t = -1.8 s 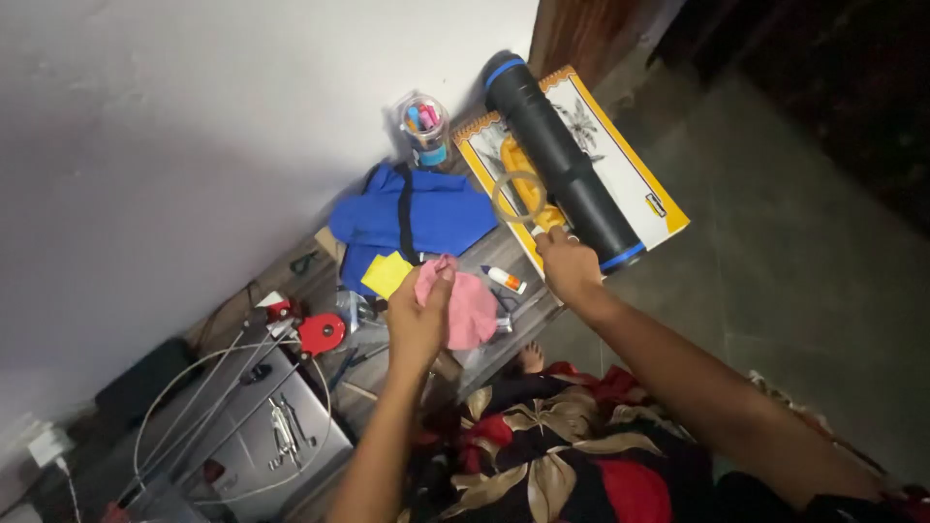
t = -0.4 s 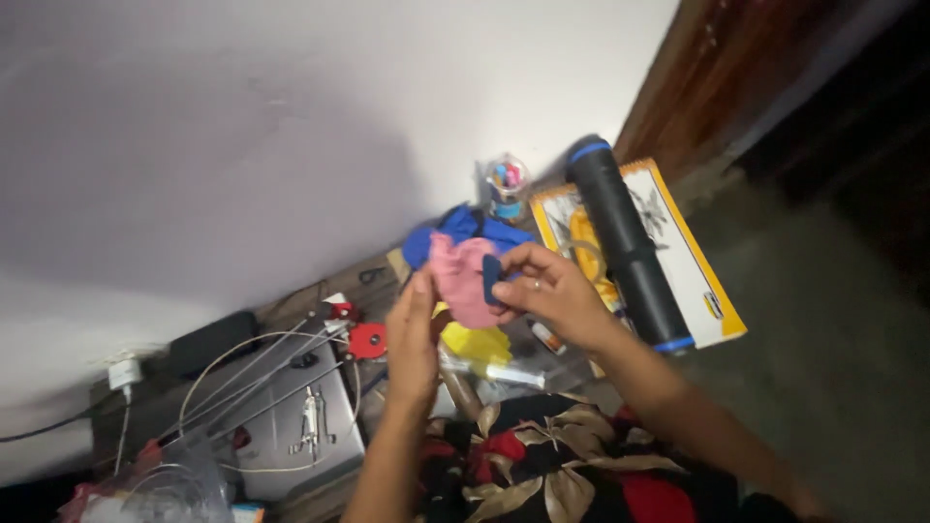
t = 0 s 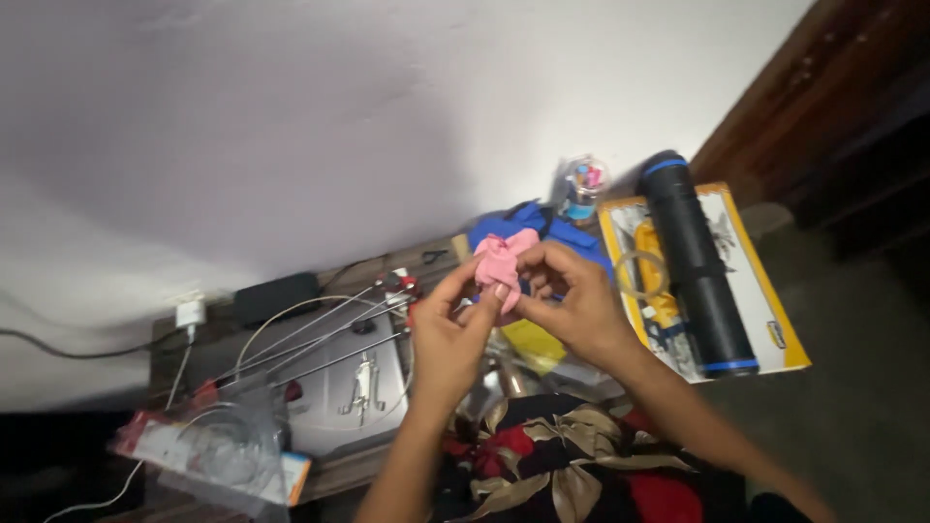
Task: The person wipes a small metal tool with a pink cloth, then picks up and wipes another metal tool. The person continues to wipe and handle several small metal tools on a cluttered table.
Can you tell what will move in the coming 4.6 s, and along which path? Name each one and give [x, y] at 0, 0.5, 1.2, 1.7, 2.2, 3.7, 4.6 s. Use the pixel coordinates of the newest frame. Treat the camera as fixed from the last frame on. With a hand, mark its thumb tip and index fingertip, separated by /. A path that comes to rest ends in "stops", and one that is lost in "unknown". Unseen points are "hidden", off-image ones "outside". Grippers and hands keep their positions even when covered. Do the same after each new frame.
pink cloth: [501, 264] [413, 289] [398, 284] [395, 291] [399, 290] [461, 232] [370, 294]
dark blue clip: hidden hidden [396, 285] [397, 305] [413, 292] [375, 248] [366, 269]
left hand: [499, 291]/[491, 256] [414, 333]/[404, 275] [380, 285]/[386, 263] [388, 294]/[390, 283] [394, 294]/[390, 248] [372, 261]/[367, 249] [353, 249]/[369, 252]
right hand: [510, 300]/[514, 272] [431, 339]/[425, 297] [425, 306]/[418, 274] [395, 290]/[404, 232] [416, 251]/[420, 263] [499, 193]/[493, 197] [370, 281]/[351, 246]

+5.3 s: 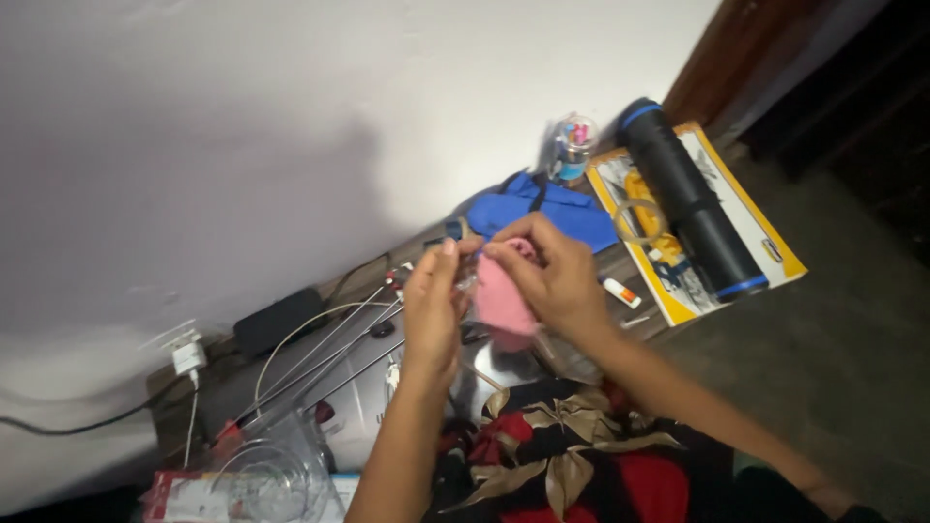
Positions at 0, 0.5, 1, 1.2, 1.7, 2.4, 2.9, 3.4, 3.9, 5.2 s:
pink cloth: [504, 298] [612, 320] [719, 291] [695, 292] [663, 324] [450, 359] [374, 352] [372, 326] [365, 327] [493, 325]
dark blue clip: [456, 232] [609, 250] [746, 237] [716, 270] [702, 279] [682, 291] stops
dark blue clip: hidden hidden [444, 252] [444, 252] [444, 252] [444, 252] [444, 252] [442, 245] [448, 257] [504, 283]
left hand: [446, 249]/[471, 252] [607, 284]/[599, 286] [720, 276]/[725, 259] [698, 269]/[686, 252] [659, 299]/[643, 287] [429, 359]/[423, 336] [356, 346]/[353, 326] [354, 319]/[352, 301] [347, 320]/[343, 302] [440, 285]/[456, 268]
right hand: [494, 248]/[500, 236] [644, 277]/[641, 241] [739, 252]/[733, 234] [715, 272]/[708, 261] [700, 282]/[679, 275] [532, 265]/[524, 251] [458, 265]/[441, 248] [459, 259]/[446, 248] [455, 264]/[458, 259] [526, 293]/[503, 273]

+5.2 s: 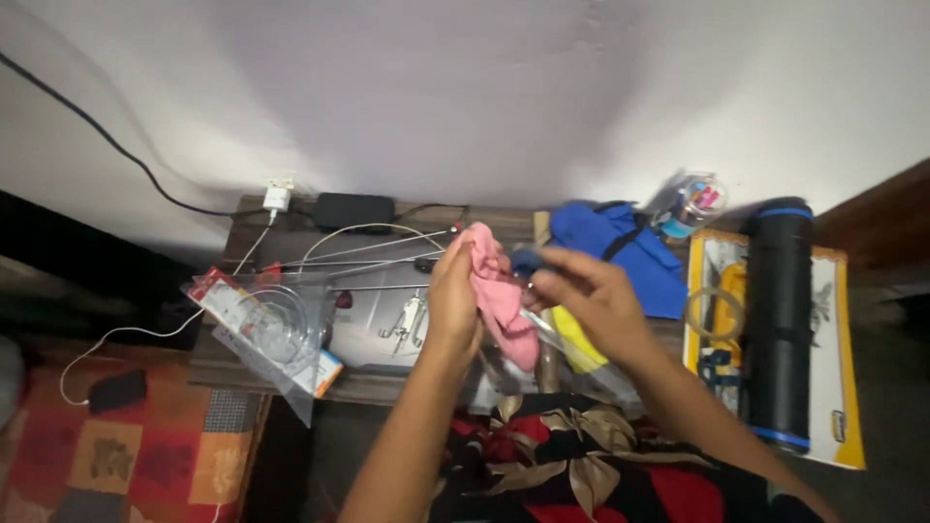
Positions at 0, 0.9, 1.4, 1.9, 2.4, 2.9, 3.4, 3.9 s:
pink cloth: [498, 295] [702, 329] [661, 311] [645, 298] [653, 285] [659, 285] [627, 297] [696, 322]
dark blue clip: [526, 261] [711, 276] [692, 281] [665, 270] [675, 274] [696, 238] [668, 258] [762, 304]
left hand: [467, 238]/[489, 229] [714, 289]/[705, 279] [694, 284]/[686, 276] [692, 319]/[670, 266] [686, 307]/[664, 266] [669, 294]/[665, 271] [638, 268]/[621, 271] [703, 284]/[696, 281]
right hand: [539, 278]/[528, 252] [711, 301]/[719, 269] [696, 305]/[699, 275] [692, 276]/[674, 250] [700, 274]/[683, 242] [710, 241]/[686, 210] [670, 272]/[672, 239] [757, 312]/[752, 289]

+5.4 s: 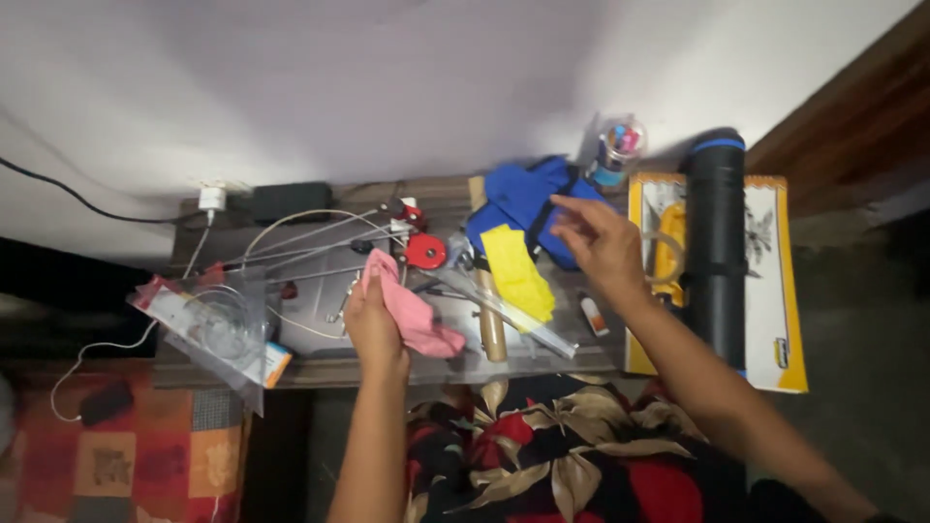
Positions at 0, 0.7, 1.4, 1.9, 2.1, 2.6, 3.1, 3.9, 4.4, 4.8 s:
pink cloth: [410, 308] [355, 261] [409, 256] [350, 262] [348, 271] [341, 280] [355, 272] [376, 229] [365, 239] [340, 241]
small silver metal clip: [465, 263] [465, 263] [465, 263] [465, 263] [465, 263] [467, 255] [475, 251] [450, 229] [419, 239] [400, 229]
left hand: [371, 271]/[383, 265] [326, 231]/[341, 236] [392, 225]/[405, 224] [328, 236]/[342, 239] [326, 244]/[339, 239] [320, 254]/[335, 251] [340, 252]/[352, 244] [379, 216]/[386, 214] [376, 236]/[375, 220] [352, 239]/[347, 227]
right hand: [556, 231]/[555, 199] [483, 220]/[488, 215] [501, 260]/[508, 239] [473, 270]/[471, 255] [462, 277]/[465, 259] [458, 265]/[467, 254] [479, 257]/[492, 247] [469, 232]/[451, 229] [426, 237]/[419, 229] [402, 244]/[405, 228]

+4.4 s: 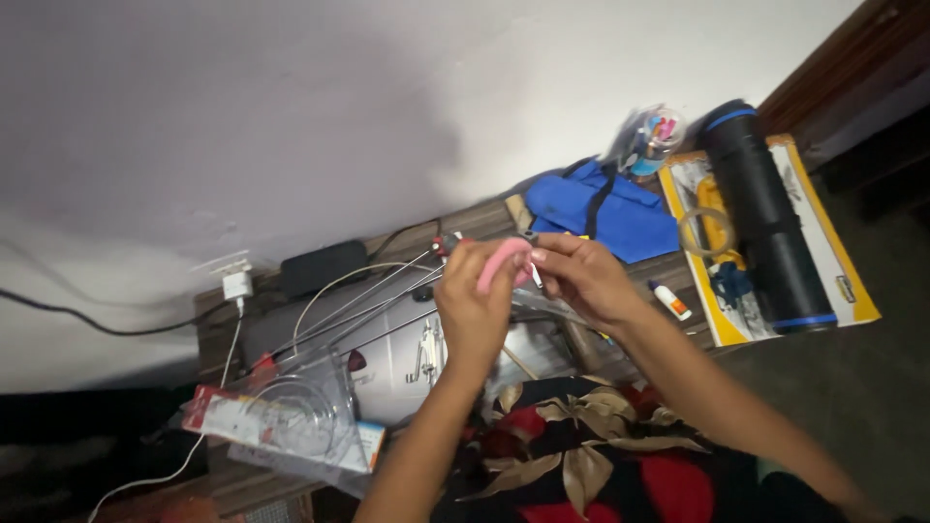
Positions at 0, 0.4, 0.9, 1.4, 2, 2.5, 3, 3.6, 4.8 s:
pink cloth: [503, 263] [481, 270] [453, 288] [442, 305] [467, 291] [469, 289] [465, 289] [466, 289] [445, 282]
small silver metal clip: [529, 257] [511, 251] [483, 264] [472, 274] [497, 262] [497, 262] [497, 263] [497, 278] [479, 292]
left hand: [514, 258]/[510, 242] [494, 265]/[486, 254] [469, 278]/[462, 264] [457, 287]/[450, 281] [487, 284]/[477, 268] [493, 283]/[481, 266] [484, 276]/[482, 266] [484, 275]/[482, 269] [468, 278]/[464, 268]
right hand: [537, 254]/[521, 250] [521, 264]/[509, 250] [495, 275]/[485, 261] [493, 277]/[478, 266] [504, 269]/[486, 249] [505, 277]/[491, 252] [508, 277]/[497, 248] [505, 291]/[496, 266] [492, 285]/[474, 273]

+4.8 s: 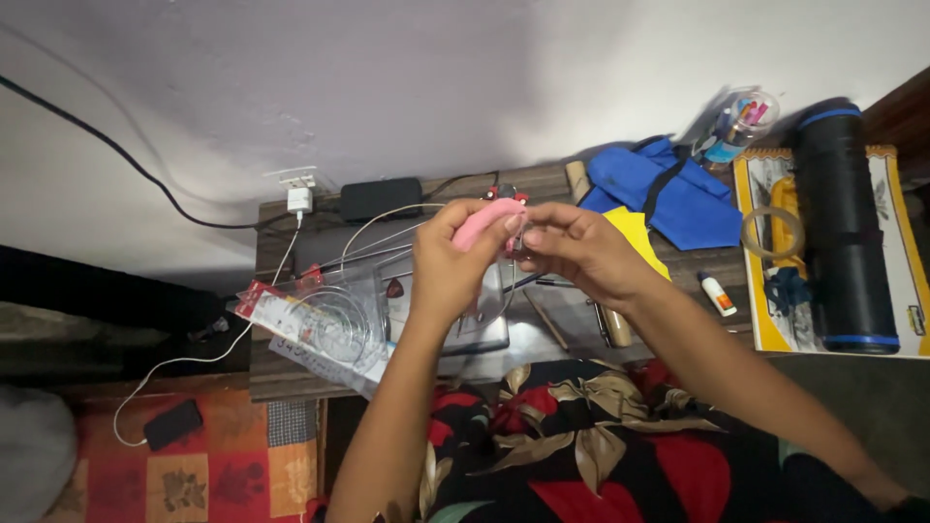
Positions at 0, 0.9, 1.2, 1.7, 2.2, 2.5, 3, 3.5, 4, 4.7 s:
pink cloth: [487, 222] [567, 250] [693, 247] [719, 279] [625, 272] [587, 283] [590, 274] [682, 233] [735, 253] [724, 243]
small silver metal clip: [519, 238] [610, 244] [779, 240] hidden hidden hidden hidden hidden hidden hidden
tiny metal tool: hidden hidden hidden hidden hidden hidden hidden [691, 205] [751, 217] [730, 200]
left hand: [511, 220]/[507, 212] [570, 220]/[561, 203] [694, 231]/[679, 202] [713, 264]/[705, 238] [609, 258]/[596, 245] [567, 272]/[557, 259] [571, 260]/[565, 249] [679, 222]/[669, 200] [724, 230]/[714, 230] [722, 205]/[714, 192]
right hand: [532, 235]/[516, 221] [628, 239]/[608, 228] [780, 245]/[775, 225] [785, 270]/[782, 258] [653, 254]/[644, 242] [632, 237]/[623, 228] [627, 237]/[634, 239] [697, 222]/[685, 207] [756, 222]/[767, 217] [742, 214]/[741, 185]

